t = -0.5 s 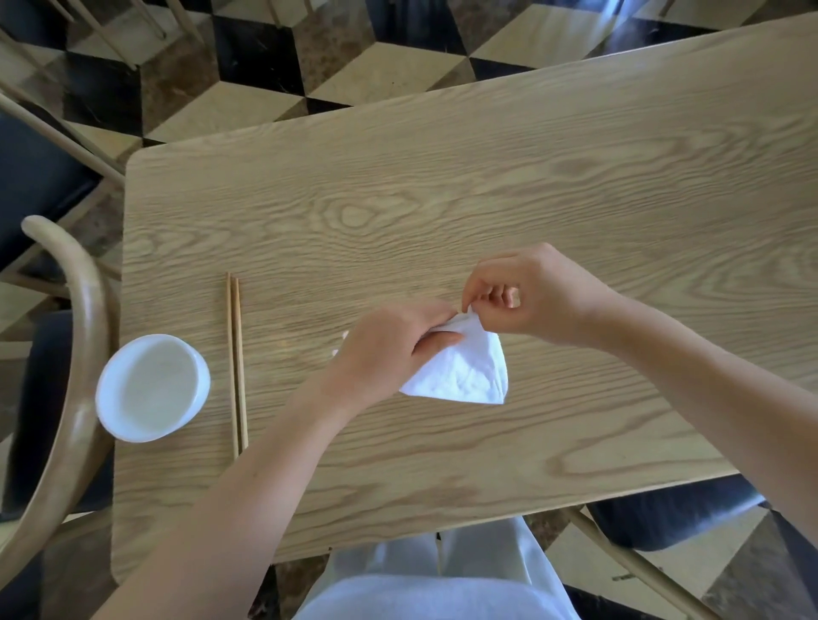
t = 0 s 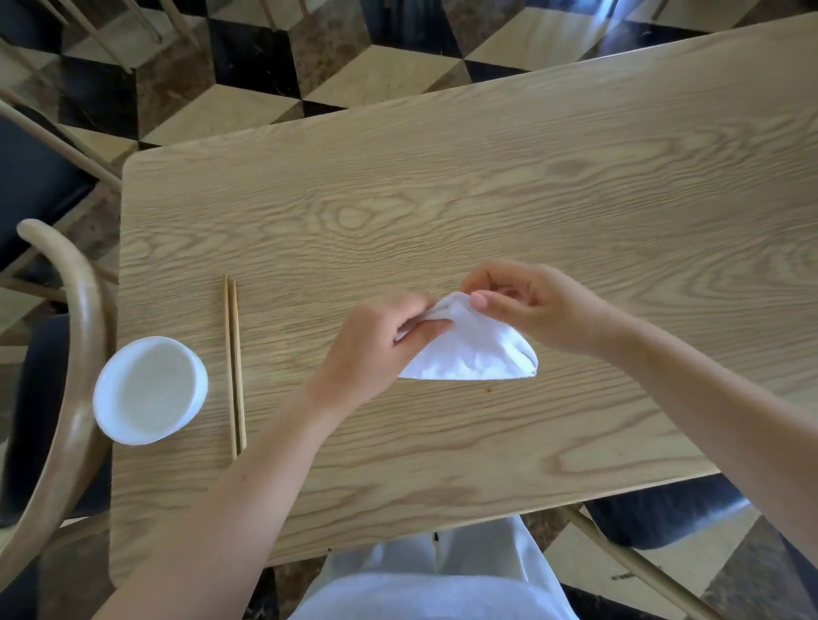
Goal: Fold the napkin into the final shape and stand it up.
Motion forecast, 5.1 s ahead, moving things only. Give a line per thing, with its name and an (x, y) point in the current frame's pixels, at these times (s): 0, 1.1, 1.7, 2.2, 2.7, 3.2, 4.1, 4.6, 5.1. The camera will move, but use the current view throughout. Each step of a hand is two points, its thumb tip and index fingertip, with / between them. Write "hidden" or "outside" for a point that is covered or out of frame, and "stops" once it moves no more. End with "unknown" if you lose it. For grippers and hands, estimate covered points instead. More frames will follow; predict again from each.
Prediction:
white cloth napkin: (464, 345) (464, 344) (448, 324) (443, 318) (445, 315) (448, 320) (308, 316) (308, 358) (333, 355)
left hand: (446, 313)/(436, 312) (458, 287)/(448, 306) (424, 271)/(424, 263) (398, 332)/(376, 342) (438, 324)/(416, 298) (439, 298)/(413, 269) (305, 349)/(307, 331) (304, 426)/(291, 413) (311, 427)/(299, 414)
right hand: (464, 305)/(461, 307) (481, 298)/(488, 285) (484, 300)/(501, 315) (501, 303)/(515, 292) (463, 323)/(463, 285) (481, 319)/(484, 284) (346, 408)/(332, 370) (335, 330)/(319, 314) (380, 329)/(378, 314)

